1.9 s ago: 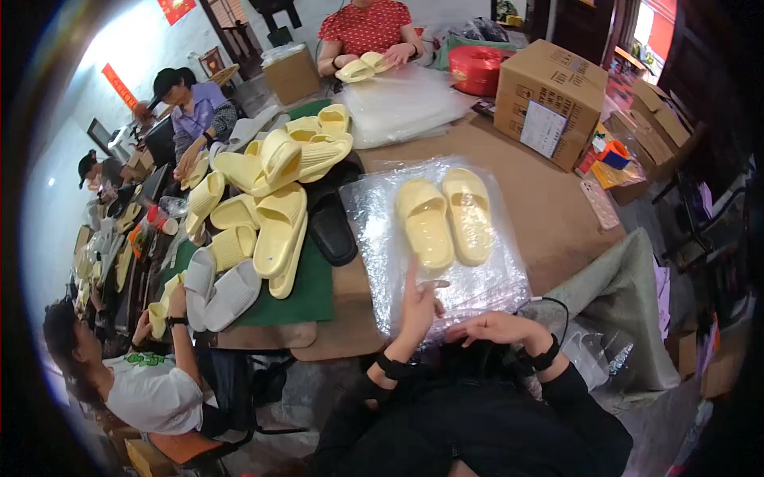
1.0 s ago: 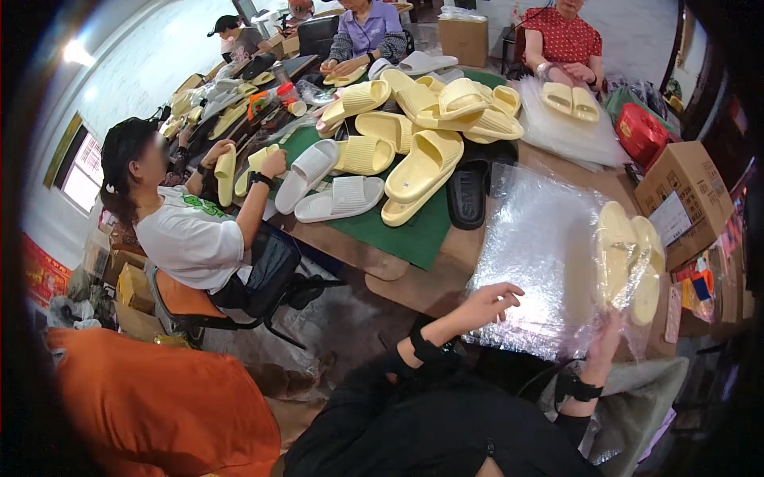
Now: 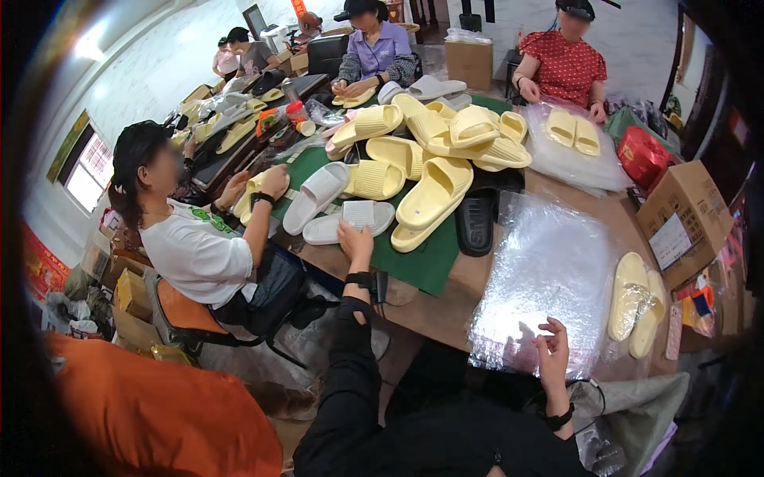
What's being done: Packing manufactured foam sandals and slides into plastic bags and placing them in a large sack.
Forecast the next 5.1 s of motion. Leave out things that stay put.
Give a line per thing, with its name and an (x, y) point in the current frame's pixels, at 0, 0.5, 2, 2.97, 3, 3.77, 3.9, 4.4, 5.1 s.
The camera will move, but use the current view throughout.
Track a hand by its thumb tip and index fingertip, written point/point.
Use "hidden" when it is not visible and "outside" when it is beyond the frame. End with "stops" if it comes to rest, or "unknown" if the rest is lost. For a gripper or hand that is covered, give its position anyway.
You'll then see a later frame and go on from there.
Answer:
pair of grey slides: (334, 212) (317, 243) (515, 304) (568, 310) (568, 310) (586, 302) (568, 349) (550, 373) (555, 382)
clear plastic bag: hidden hidden hidden hidden hidden (554, 268) (554, 268) (568, 275) (568, 279)
left hand: (366, 226)/(341, 218) (323, 241)/(314, 242) (470, 293)/(466, 289) (505, 349)/(522, 340) (505, 350)/(522, 341) (512, 340)/(526, 321) (506, 331)/(523, 317) (514, 293)/(520, 274) (521, 304)/(517, 303)
right hand: (539, 338)/(549, 319) (534, 340)/(542, 323) (553, 332)/(555, 314) (605, 311)/(613, 290) (606, 312)/(614, 291) (584, 332)/(587, 309) (575, 382)/(573, 356) (560, 408)/(551, 377) (563, 414)/(555, 386)

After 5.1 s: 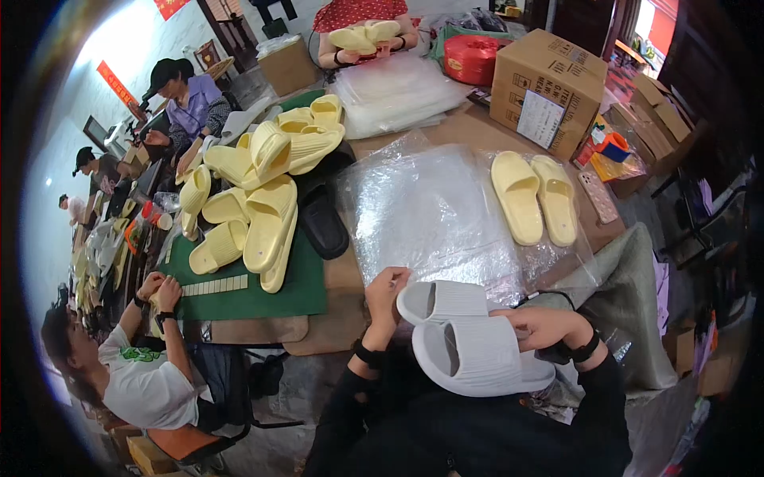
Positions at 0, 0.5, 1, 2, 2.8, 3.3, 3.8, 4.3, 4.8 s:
pair of grey slides: (468, 339) (474, 340) (498, 299) (437, 196) (466, 240) (530, 163) (529, 174) stops
pair of yellow slides: (270, 222) (270, 222) (270, 222) (270, 222) (270, 222) (270, 222) (266, 217) (325, 217) (464, 263)
clear plastic bag: (432, 227) (431, 225) (422, 220) (439, 209) (464, 251) (530, 172) (532, 192) stops
left hand: (408, 272)/(404, 273) (427, 305)/(430, 282) (413, 301)/(425, 265) (441, 311)/(447, 300) (483, 326)/(504, 303) (318, 256)/(298, 235) (252, 250)/(251, 239) (320, 282)/(304, 248) (422, 312)/(425, 296)
right hand: (511, 353)/(483, 333) (519, 355)/(491, 338) (505, 315)/(498, 299) (424, 212)/(434, 195) (492, 256)/(470, 259) (535, 190)/(535, 180) (495, 254)/(492, 241) (450, 270)/(447, 236) (497, 246)/(502, 218)

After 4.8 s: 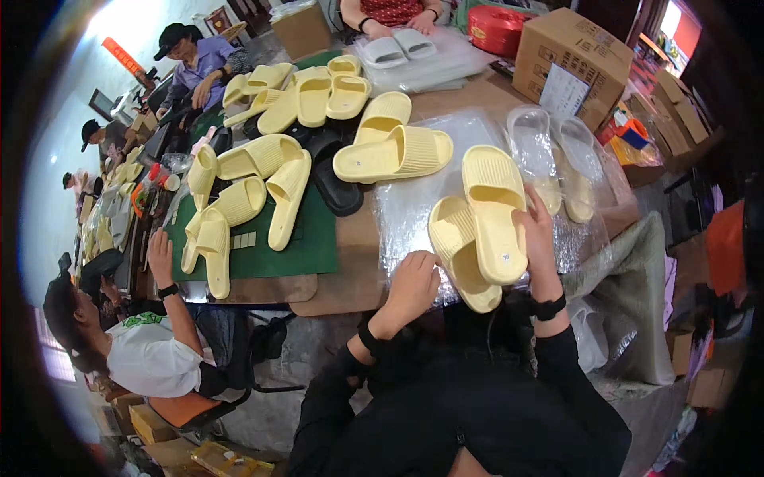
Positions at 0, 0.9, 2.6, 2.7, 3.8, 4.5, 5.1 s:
pair of yellow slides: (481, 229) (489, 240) (484, 245) (484, 245) (488, 230) (499, 244) (502, 264)
pair of yellow slides: (388, 143) (393, 155) (284, 132) stops
left hand: (435, 277)/(438, 261) (421, 182)/(431, 170) (378, 180)/(377, 158) (374, 178)/(373, 156) (461, 299)/(462, 285) (431, 278)/(436, 258) (440, 275)/(463, 243)
right hand: (515, 214)/(522, 187) (478, 263)/(481, 242) (359, 312)/(342, 278) (355, 310)/(344, 284) (489, 254)/(491, 239) (516, 267)/(515, 244) (502, 279)/(509, 274)

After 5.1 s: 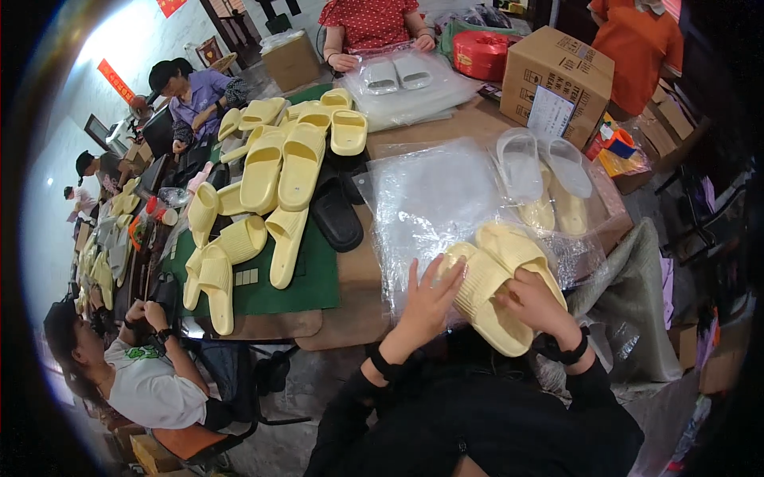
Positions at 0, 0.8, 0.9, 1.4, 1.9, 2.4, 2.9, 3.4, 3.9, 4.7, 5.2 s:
bagged pair of yellow slides: (553, 210) (553, 210) (553, 210) (553, 210) (553, 210) (557, 211) (589, 192) (668, 343) hidden (693, 289) (662, 288)
pair of grey slides: (542, 166) (542, 166) (542, 166) (542, 166) (542, 166) (551, 151) (574, 101) (690, 281) hidden (634, 279) (628, 298)
pair of yellow slides: (501, 286) (456, 235) (450, 244) (538, 143) (526, 156) (512, 168) (523, 179) (617, 319) (672, 317) (607, 359) (604, 366)
clear plastic bag: (546, 181) (546, 181) (546, 181) (546, 181) (546, 181) (550, 160) (573, 111) (684, 291) hidden (638, 285) (613, 294)
clear plastic bag: (436, 227) (446, 244) (444, 253) (509, 141) (511, 171) (495, 177) (512, 189) (621, 331) (674, 336) (606, 372) (600, 378)
large green woven sack: (621, 316) (621, 316) (621, 316) (621, 316) (621, 316) (614, 328) (613, 328) (588, 357) (593, 346) (571, 343) (592, 326)
left hand: (441, 302)/(462, 269) (449, 308)/(433, 258) (462, 314)/(449, 263) (495, 302)/(508, 276) (526, 331)/(545, 307) (506, 334)/(521, 326) (510, 334)/(513, 331) (528, 342)/(529, 335) (543, 356)/(552, 334) (550, 326)/(560, 311) (528, 284)/(543, 269)
right hand: (502, 300)/(508, 295) (449, 290)/(460, 247) (447, 274)/(448, 238) (567, 106)/(568, 85) (557, 181)/(550, 175) (551, 187)/(546, 190) (600, 176)/(595, 165) (697, 349)/(697, 337) unknown

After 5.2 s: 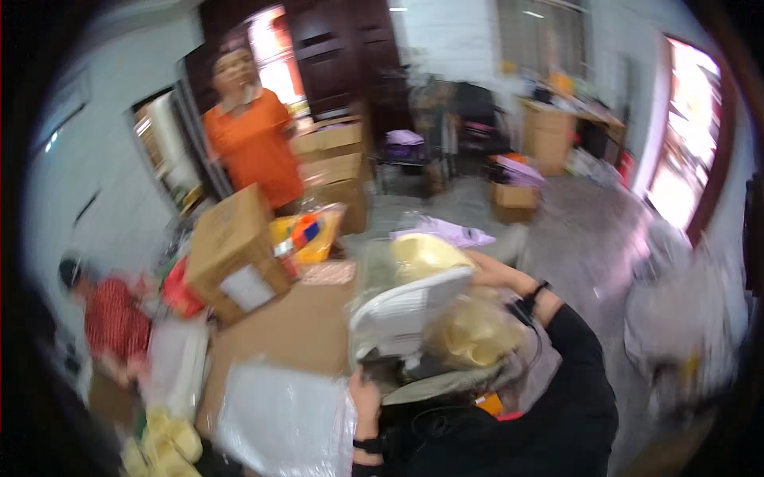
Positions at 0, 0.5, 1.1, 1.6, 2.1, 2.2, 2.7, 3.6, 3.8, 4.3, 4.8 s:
bagged pair of yellow slides: (427, 256) (413, 320) (390, 338) (388, 344) (407, 336) (407, 336) hidden hidden hidden hidden hidden
pair of grey slides: (406, 312) (427, 357) (406, 368) stops
pair of yellow slides: (475, 332) (479, 343) (469, 328) (468, 329) (460, 349) (462, 335) (443, 355) stops
pair of yellow slides: outside outside outside outside outside outside outside outside outside outside (283, 447)
clear plastic bag: (406, 316) (421, 361) (403, 373) (402, 378) (413, 366) (413, 366) hidden hidden hidden hidden hidden
clear plastic bag: (483, 340) (483, 344) (468, 330) (468, 331) (466, 349) (468, 334) hidden hidden hidden hidden hidden
large green woven sack: (436, 334) (445, 305) (444, 297) (440, 296) (408, 323) (398, 327) (397, 352) stops
left hand: (369, 383)/(364, 365) (369, 391)/(357, 368) (357, 410)/(354, 398) (359, 407)/(357, 397) (380, 411)/(369, 391) (380, 413)/(368, 392) (345, 422)/(336, 408) outside outside outside (322, 462)/(318, 451)
right hand: (463, 285)/(450, 259) (440, 324)/(427, 311) (407, 332)/(410, 326) (427, 334)/(432, 330) (432, 328)/(427, 319) (439, 355)/(425, 340) (409, 362)/(416, 360) (388, 457)/(376, 460) (386, 455)/(376, 457) (388, 454)/(368, 454) (315, 429)/(299, 409)

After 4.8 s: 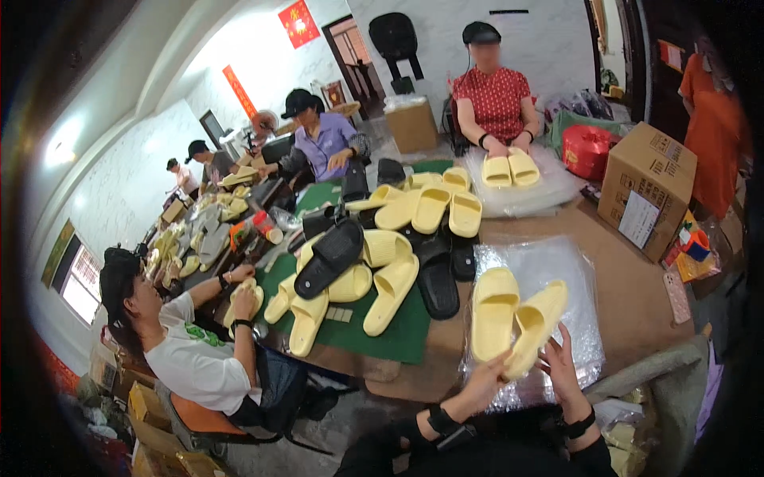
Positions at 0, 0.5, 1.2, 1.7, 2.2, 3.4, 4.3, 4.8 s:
pair of yellow slides: (516, 320) (535, 311) (530, 305) (568, 339) (551, 409) (568, 373) (559, 319) (549, 321)
left hand: (505, 359)/(514, 351) (512, 382)/(533, 365) (512, 391)/(528, 370) (516, 393)/(527, 368) (512, 366)/(512, 352) (528, 362)/(540, 343) (544, 406)/(561, 391) (538, 407)/(550, 397)
right hand: (546, 348)/(558, 324) (568, 327)/(578, 296) (513, 318)/(524, 298) (572, 360)/(569, 340) (564, 426)/(553, 403) (548, 395)/(555, 382) (545, 342)/(552, 316) (564, 374)/(571, 345)

